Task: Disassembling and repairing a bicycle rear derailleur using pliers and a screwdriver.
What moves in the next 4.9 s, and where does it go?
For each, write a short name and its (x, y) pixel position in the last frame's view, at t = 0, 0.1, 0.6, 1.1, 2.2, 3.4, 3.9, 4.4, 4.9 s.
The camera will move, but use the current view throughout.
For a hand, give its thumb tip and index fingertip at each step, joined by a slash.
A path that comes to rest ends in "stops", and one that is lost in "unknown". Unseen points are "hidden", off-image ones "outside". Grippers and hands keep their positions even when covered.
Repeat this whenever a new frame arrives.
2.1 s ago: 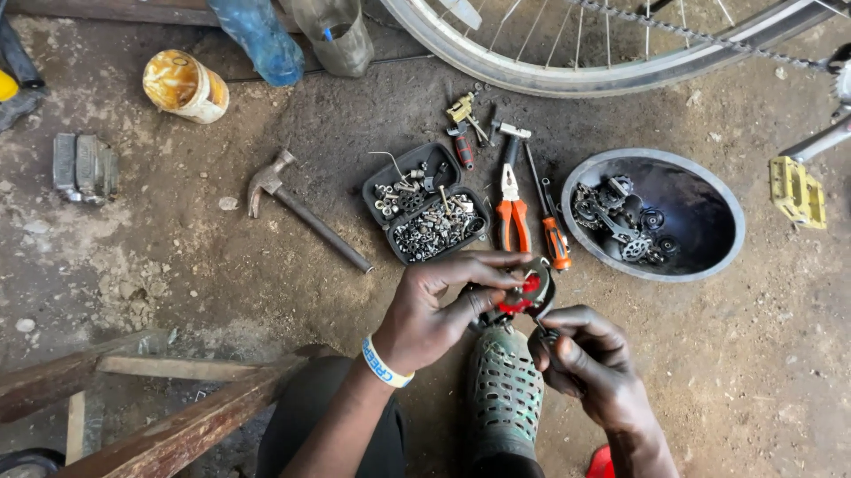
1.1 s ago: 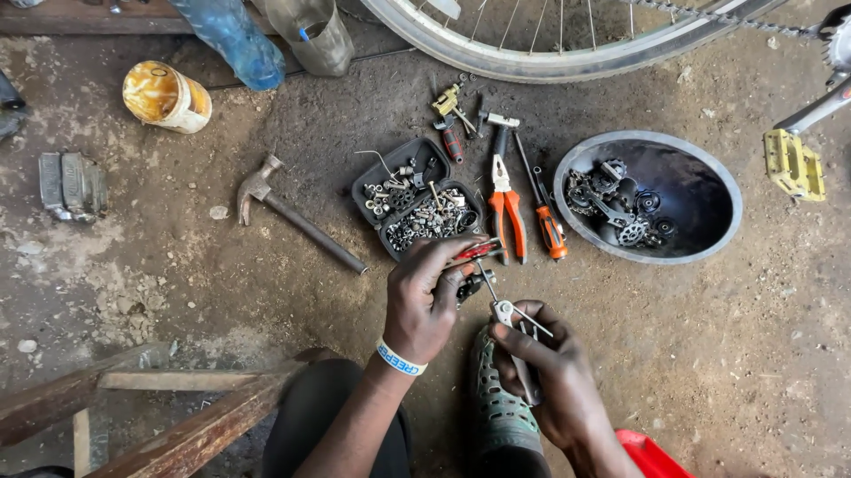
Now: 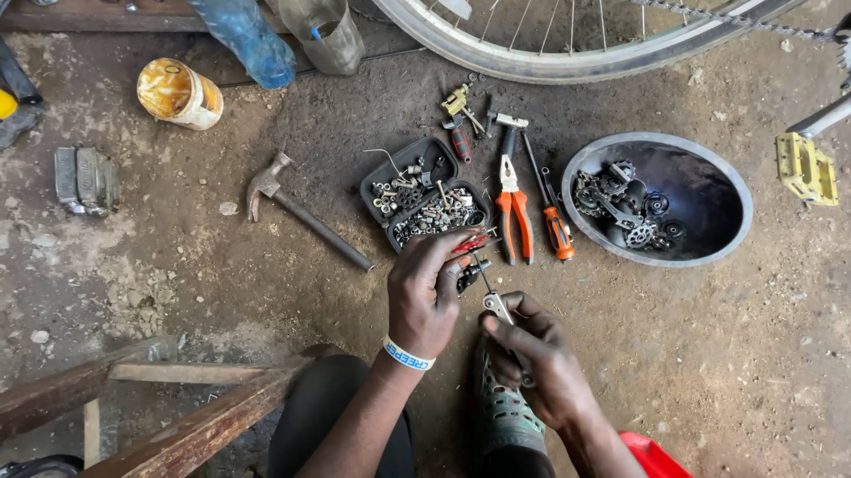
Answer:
rear derailleur with red pulley: (467, 259) (463, 257) (462, 256) (461, 256) (462, 254) (521, 276) (551, 301) (486, 270) (486, 273)
folding hex key multi-tool: (503, 321) (497, 312) (508, 312) (499, 308) (495, 310) (536, 316) (555, 335) (521, 325) (519, 322)
left hand: (452, 253)/(474, 230) (448, 253)/(467, 225) (442, 255)/(464, 227) (441, 256)/(461, 227) (441, 261)/(455, 230) (493, 277)/(498, 285) (507, 301)/(534, 302) (481, 261)/(488, 250) (474, 265)/(490, 253)
right hand: (488, 323)/(494, 320) (488, 313)/(482, 309) (487, 318)/(497, 293) (489, 310)/(484, 300) (503, 291)/(468, 310) (522, 328)/(530, 296) (539, 344)/(553, 305) (506, 335)/(513, 297) (519, 331)/(512, 311)

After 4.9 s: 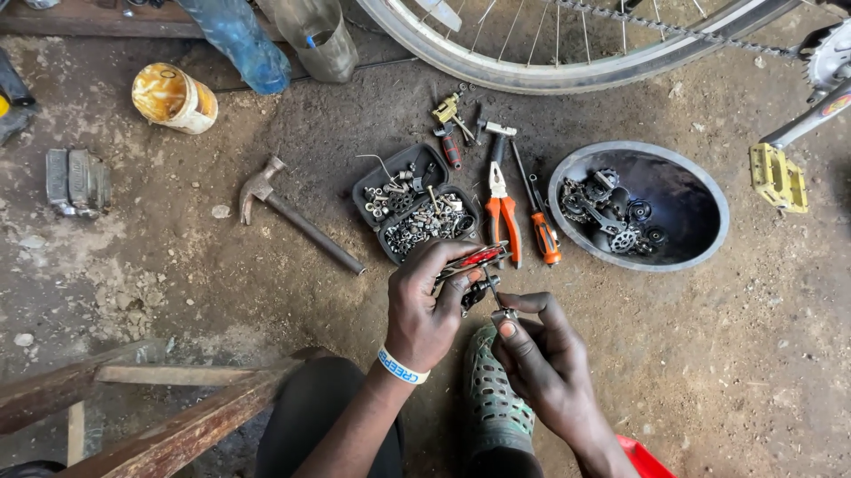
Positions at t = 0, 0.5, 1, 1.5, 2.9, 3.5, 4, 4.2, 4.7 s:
rear derailleur with red pulley: (475, 271) (473, 262) (489, 267) (489, 264) (455, 243) (468, 264) (462, 266) (459, 276) (452, 259)
folding hex key multi-tool: (507, 320) (520, 314) (542, 302) (570, 287) (569, 301) (558, 290) (561, 288) (546, 287) (546, 272)
left hand: (463, 264)/(478, 252) (469, 259)/(465, 250) (475, 276)/(482, 249) (472, 290)/(476, 247) (457, 269)/(432, 229) (464, 259)/(457, 264) (458, 255)/(435, 254) (464, 246)/(440, 249) (489, 241)/(457, 228)
right hand: (506, 328)/(500, 309) (508, 321)/(510, 292) (554, 251)/(525, 260) (577, 254)/(559, 246) (556, 289)/(523, 304) (531, 287)/(530, 261) (536, 281)/(534, 274) (537, 284)/(522, 281) (533, 266)/(515, 275)

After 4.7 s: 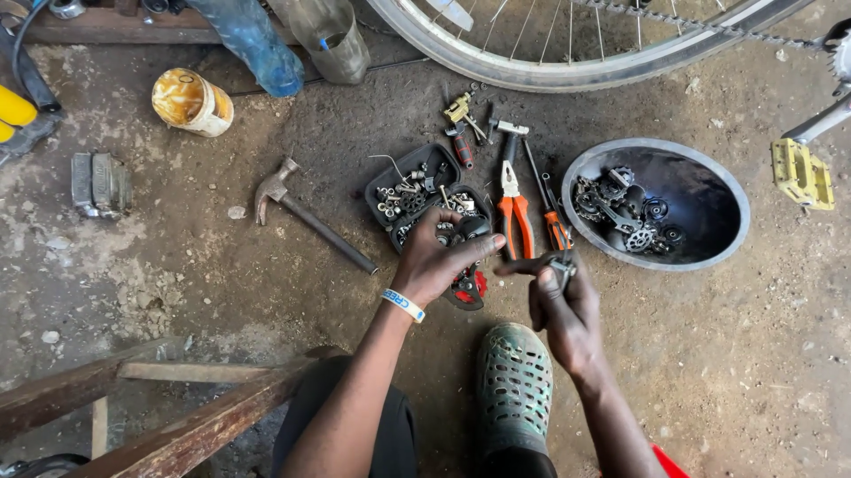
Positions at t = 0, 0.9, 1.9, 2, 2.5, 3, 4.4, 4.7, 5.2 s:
rear derailleur with red pulley: (465, 259) (479, 267) (500, 241) (494, 239) (487, 236) (483, 233) (526, 262) (520, 262) (538, 274)
folding hex key multi-tool: (561, 272) (546, 284) (561, 302) (549, 310) (544, 306) (535, 308) (597, 283) (654, 272) (636, 266)
left hand: (503, 241)/(470, 228) (516, 271)/(488, 237) (494, 251)/(475, 229) (487, 247)/(468, 228) (477, 239)/(451, 220) (471, 238)/(446, 219) (499, 264)/(516, 213) (492, 262)/(511, 214) (510, 271)/(538, 229)
right hand: (548, 266)/(529, 275) (532, 275)/(515, 273) (526, 290)/(534, 282) (519, 299)/(519, 281) (520, 298)/(519, 297) (513, 301)/(512, 310) (566, 278)/(574, 245) (645, 246)/(624, 233) (629, 242)/(608, 233)

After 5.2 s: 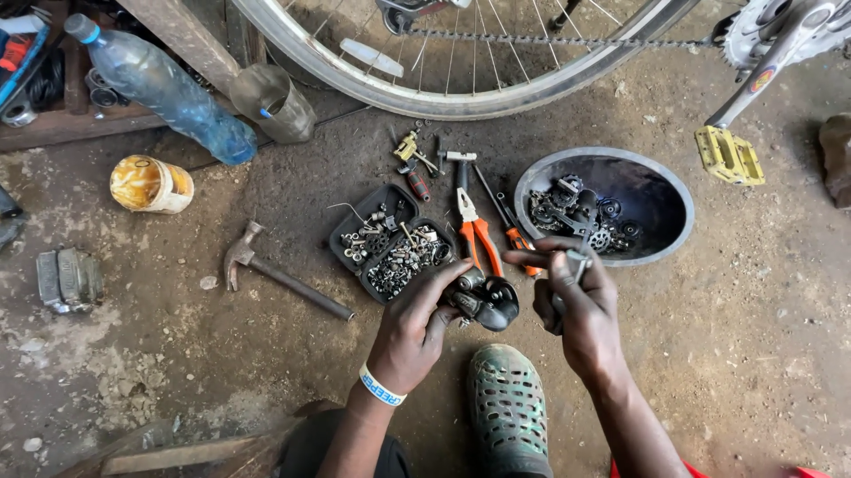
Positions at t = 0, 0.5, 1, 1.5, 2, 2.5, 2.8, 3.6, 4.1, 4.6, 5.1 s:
rear derailleur with red pulley: (481, 300) (488, 308) (482, 304) (485, 304) (476, 300) (477, 299) (478, 300) (405, 263) (422, 258) (484, 277) (511, 269)
folding hex key multi-tool: (572, 275) (558, 280) (570, 281) (544, 281) (555, 284) (558, 284) (555, 282) (515, 328) (512, 323) (521, 310) (549, 311)
left hand: (457, 301)/(472, 258) (449, 306)/(477, 270) (444, 307)/(463, 263) (449, 306)/(460, 260) (449, 302)/(453, 257) (448, 303)/(453, 257) (447, 305)/(455, 257) (387, 283)/(370, 246) (416, 276)/(392, 243) (469, 309)/(455, 254) (475, 296)/(462, 270)
right hand: (561, 254)/(542, 248) (547, 265)/(527, 265) (560, 257)/(554, 265) (528, 265)/(514, 262) (544, 260)/(530, 254) (560, 250)/(543, 249) (551, 256)/(538, 249) (518, 293)/(509, 293) (499, 288)/(488, 278) (530, 266)/(506, 263) (577, 270)/(546, 251)

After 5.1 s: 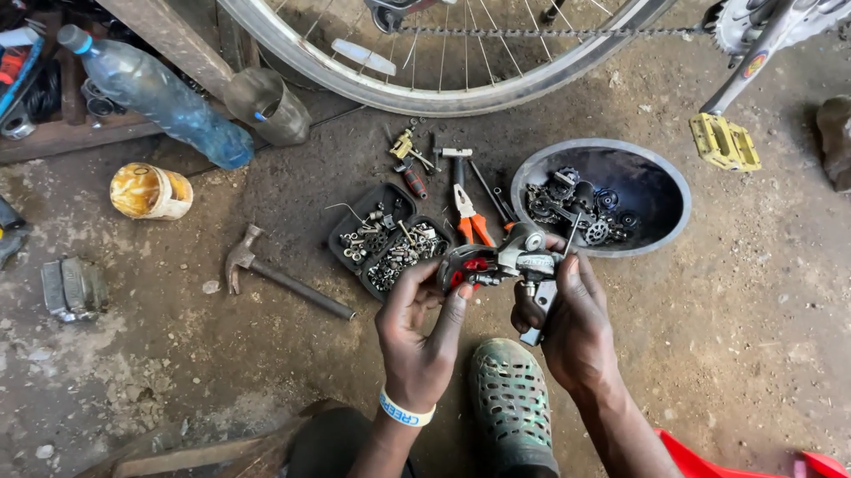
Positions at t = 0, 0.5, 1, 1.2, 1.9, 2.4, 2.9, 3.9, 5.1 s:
rear derailleur with red pulley: (503, 263) (505, 269) (501, 272) (500, 273) (468, 268) (481, 272) (480, 272) (487, 277) (472, 284)
folding hex key multi-tool: (543, 303) (555, 296) (573, 278) (572, 278) (570, 285) (561, 298) (563, 306) (570, 329) (558, 329)
left hand: (467, 291)/(454, 265) (456, 288)/(462, 286) (451, 288)/(467, 270) (448, 288)/(464, 273) (436, 299)/(437, 274) (457, 309)/(453, 285) (449, 310)/(448, 280) (442, 305)/(447, 283) (442, 309)/(446, 287)
right hand: (568, 261)/(538, 244) (572, 267)/(538, 251) (559, 274)/(549, 258) (557, 274)/(546, 260) (524, 278)/(543, 269) (505, 290)/(523, 283) (512, 292)/(524, 278) (512, 296)/(527, 287) (511, 296)/(514, 274)

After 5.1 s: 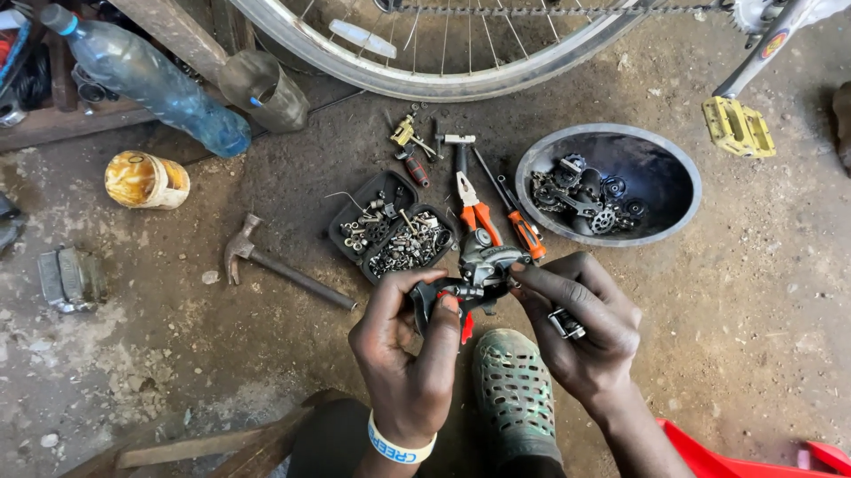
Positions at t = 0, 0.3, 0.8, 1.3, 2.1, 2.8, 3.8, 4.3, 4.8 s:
rear derailleur with red pulley: (476, 276) (476, 274) (485, 259) (485, 262) (500, 256) (496, 266) (487, 271) (479, 268) (472, 257)
folding hex key multi-tool: (565, 323) (564, 311) (570, 301) (561, 300) (555, 292) (552, 295) (568, 292) (597, 268) (600, 264)
left hand: (444, 302)/(448, 279) (445, 297)/(450, 281) (459, 298)/(455, 271) (461, 300)/(457, 276) (457, 281)/(455, 258) (431, 281)/(445, 265) (449, 281)/(448, 256) (440, 279)/(448, 269) (431, 272)/(438, 265)
right hand: (517, 288)/(520, 266) (515, 285)/(521, 269) (514, 277)/(528, 267) (523, 280)/(521, 287) (538, 274)/(525, 242) (538, 291)/(535, 243) (541, 279)/(540, 251) (579, 257)/(565, 266) (597, 240)/(569, 233)

